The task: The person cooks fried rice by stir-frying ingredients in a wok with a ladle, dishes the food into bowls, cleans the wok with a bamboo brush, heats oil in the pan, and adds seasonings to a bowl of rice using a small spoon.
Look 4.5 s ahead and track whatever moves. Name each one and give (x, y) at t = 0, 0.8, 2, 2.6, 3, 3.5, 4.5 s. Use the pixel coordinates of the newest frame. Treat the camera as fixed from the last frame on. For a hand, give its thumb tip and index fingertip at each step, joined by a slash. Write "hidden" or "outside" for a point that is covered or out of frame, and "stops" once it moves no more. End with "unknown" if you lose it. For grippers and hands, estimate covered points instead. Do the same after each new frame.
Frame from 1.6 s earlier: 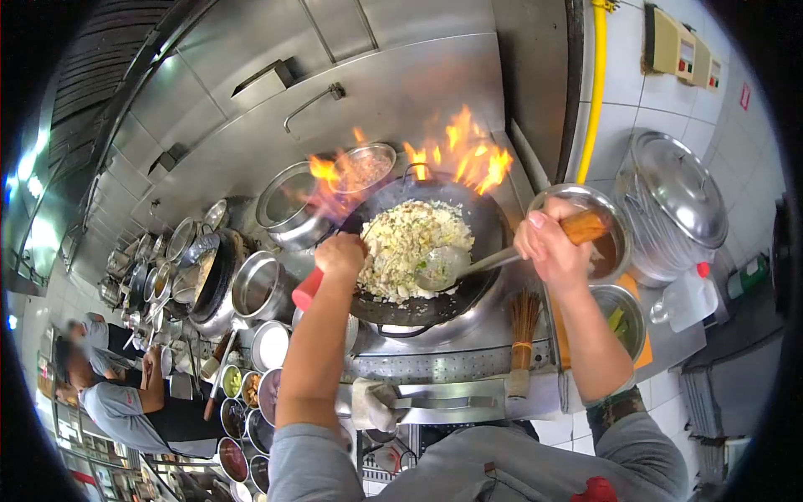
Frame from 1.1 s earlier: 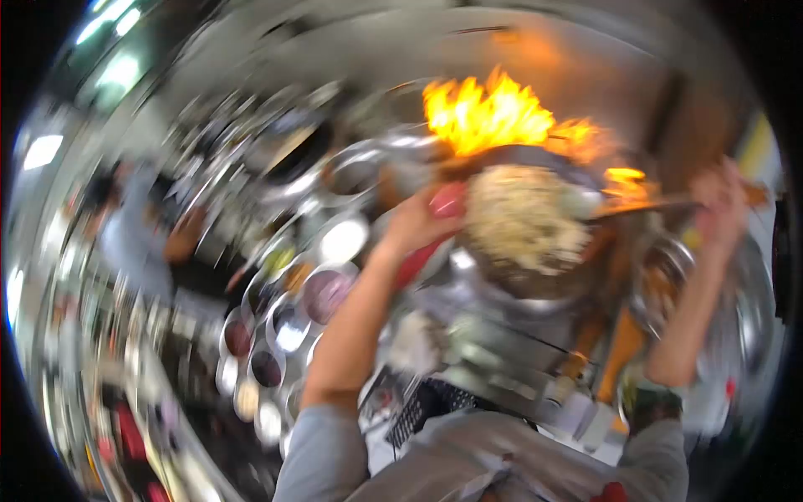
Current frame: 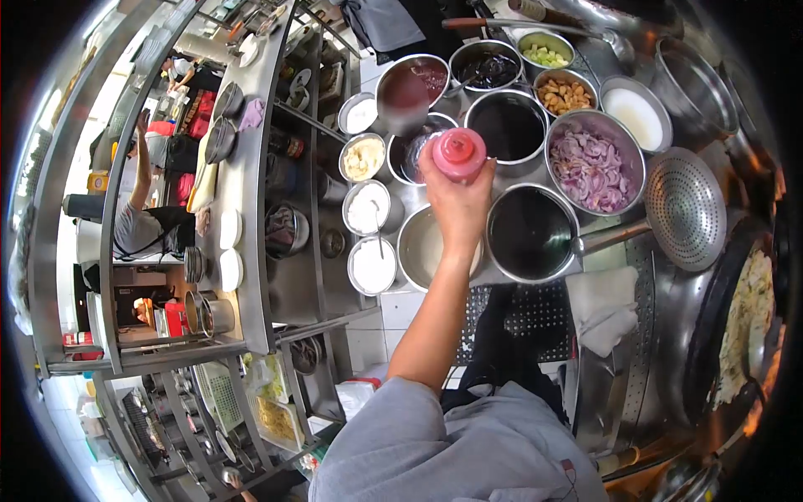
black wok: (734, 329) (729, 362) (756, 370) (733, 405) hidden hidden hidden
red squeeze bottle: (458, 161) (472, 177) stops
left hand: (489, 160)/(427, 136) (690, 455)/(692, 448) (705, 410)/(720, 396) (649, 435)/(651, 430) (665, 420)/(667, 413) (604, 429)/(621, 417) (693, 451)/(700, 441)

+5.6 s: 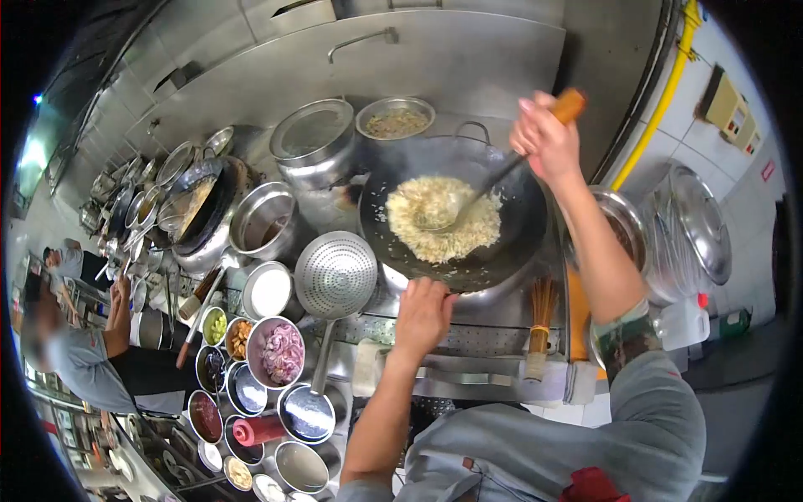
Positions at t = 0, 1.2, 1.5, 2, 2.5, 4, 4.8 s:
black wok: (452, 215) (441, 261) (441, 224) (466, 234) (436, 261) (432, 271) (468, 214)
metal ladle with wooden handle: (499, 177) (514, 190) (518, 176) (518, 155) (523, 188) hidden (525, 179)
left hand: (454, 303)/(446, 294) (446, 352)/(438, 350) (448, 301)/(440, 298) (461, 321)/(451, 317) (470, 344)/(460, 338) (467, 361)/(456, 357) (468, 304)/(460, 294)
right hand: (542, 86)/(555, 106) (529, 77)/(549, 96) (547, 81)/(564, 97) (525, 49)/(545, 65) (552, 66)/(580, 95) (563, 66)/(573, 77) (556, 93)/(574, 120)

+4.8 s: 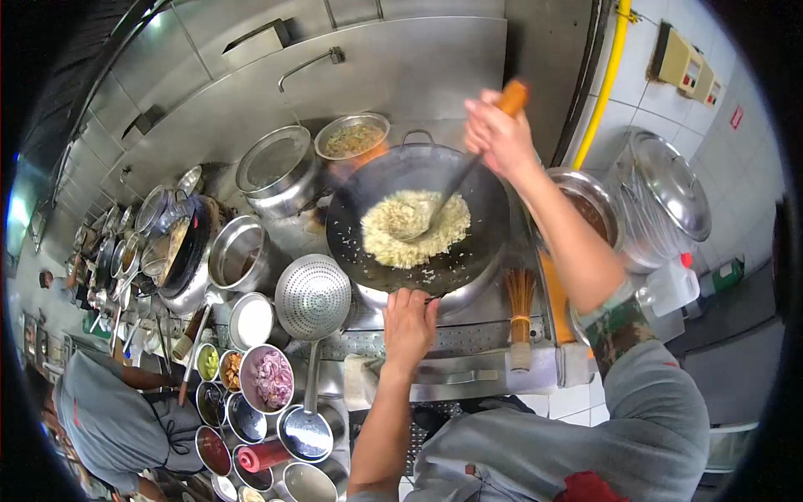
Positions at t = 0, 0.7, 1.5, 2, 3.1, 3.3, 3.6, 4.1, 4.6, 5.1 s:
black wok: (418, 220) (418, 237) (403, 235) (424, 231) (403, 231) (414, 226) (420, 226) (412, 274) (400, 246) (421, 216)
metal ladle with wooden handle: (462, 177) (455, 175) (475, 159) (442, 156) (463, 157) (448, 161) (442, 156) (476, 173) (468, 166) (432, 159)
left hand: (435, 306)/(426, 298) (442, 339)/(434, 340) (426, 309)/(417, 308) (436, 320)/(425, 314) (429, 306)/(419, 306) (431, 305)/(421, 301) (434, 313)/(424, 308) (445, 366)/(438, 363) (431, 326)/(423, 325) (382, 344)/(364, 329)
right hand: (478, 86)/(502, 108) (441, 66)/(463, 84) (497, 56)/(519, 85) (430, 56)/(456, 72) (473, 64)/(496, 86) (446, 81)/(473, 99) (440, 56)/(466, 74) (477, 57)/(503, 81) (466, 54)/(499, 81) (432, 74)/(454, 91)

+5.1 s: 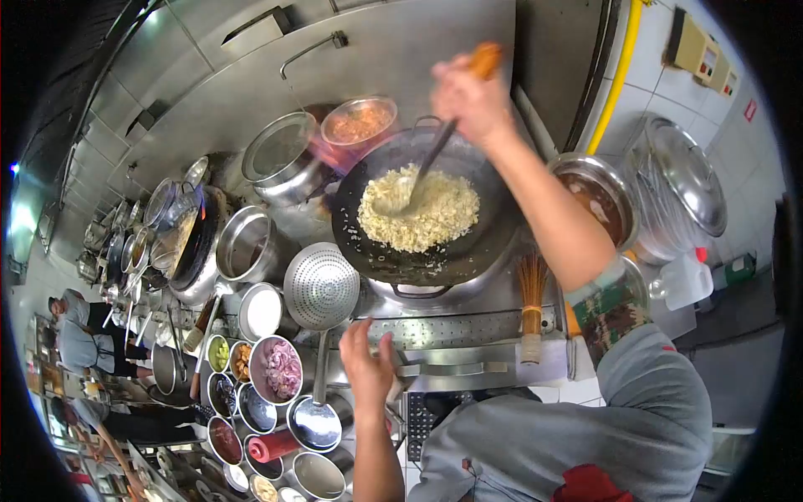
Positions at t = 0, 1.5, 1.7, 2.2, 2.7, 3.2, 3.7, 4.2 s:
black wok: (427, 208) (401, 245) (397, 271) (432, 274) (412, 237) (417, 200) (424, 228) (417, 240)
metal ladle with wooden handle: (437, 148) (505, 240) (526, 247) (542, 254) (532, 232) (508, 216) (526, 255) (540, 254)
white cloth: (391, 376) (432, 283) (435, 319) (430, 359) (426, 334) (418, 300) (436, 327) (435, 314)
left hand: (389, 337)/(370, 322) (422, 258)/(435, 258) (433, 293)/(439, 283) (425, 341)/(437, 335) (421, 324)/(432, 320) (415, 284)/(421, 281) (426, 310)/(440, 307) (423, 298)/(439, 295)
right hand: (434, 56)/(458, 74) (562, 271)/(545, 242) (605, 278)/(586, 244) (609, 300)/(590, 271) (599, 276)/(583, 251) (563, 249)/(544, 224) (606, 270)/(581, 248) (612, 280)/(593, 255)

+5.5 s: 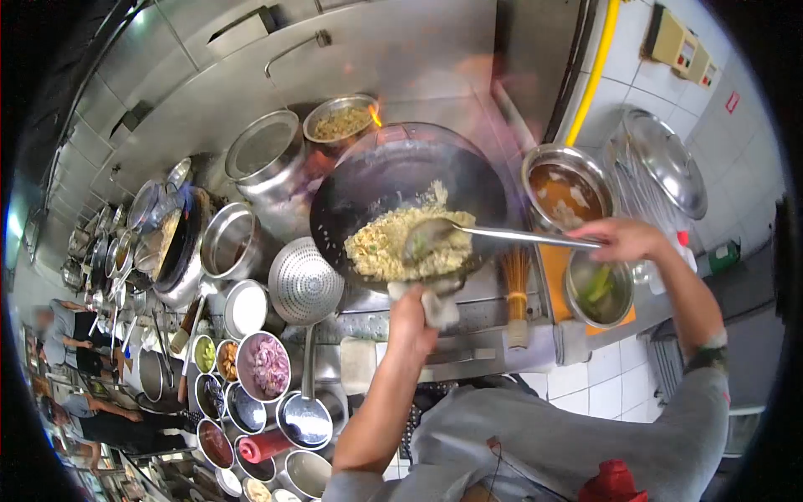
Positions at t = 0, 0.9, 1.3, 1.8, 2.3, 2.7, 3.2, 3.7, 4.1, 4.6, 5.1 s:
black wok: (409, 213) (398, 202) (403, 190) (408, 220) (407, 227) (409, 221) (420, 248) (379, 330) (228, 473) outside outside
metal ladle with wooden handle: (521, 236) (549, 209) (508, 184) (522, 233) (522, 240) (517, 226) (507, 307) (475, 369) (278, 478) outside outside
white cloth: (433, 305) (411, 294) (409, 289) (433, 312) (416, 312) (419, 335) (420, 362) (390, 423) outside outside outside
left hand: (420, 291)/(430, 286) (399, 278)/(409, 275) (404, 268)/(412, 264) (420, 288)/(430, 284) (407, 292)/(420, 290) (416, 320)/(428, 314) (420, 352)/(420, 330) (382, 410)/(393, 399) outside outside outside
right hand: (591, 259)/(567, 236) (613, 238)/(592, 213) (560, 209)/(540, 188) (601, 246)/(577, 225) (593, 263)/(569, 235) (576, 288)/(564, 257) (539, 333)/(519, 333) (511, 394)/(497, 392) outside/(361, 501) outside outside

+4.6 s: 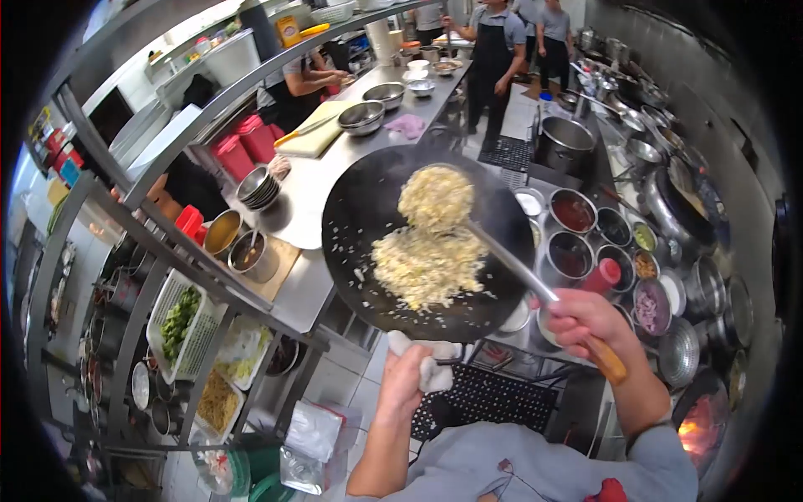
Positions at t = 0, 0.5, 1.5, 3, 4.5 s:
black wok: (428, 243) (328, 293) (320, 354) (330, 389) (298, 465)
metal ladle with wooden handle: (517, 267) (404, 269) (365, 195) (401, 359) (359, 373)
white cloth: (428, 364) (367, 375) (399, 448) (411, 451) (389, 501)
left hand: (428, 354)/(436, 341) (356, 364)/(359, 358) (378, 446)/(381, 435) (395, 448)/(389, 441) outside/(374, 495)
right hand: (558, 309)/(540, 309) (435, 279)/(429, 286) (425, 231)/(414, 222) (436, 356)/(436, 363) (429, 383)/(425, 378)

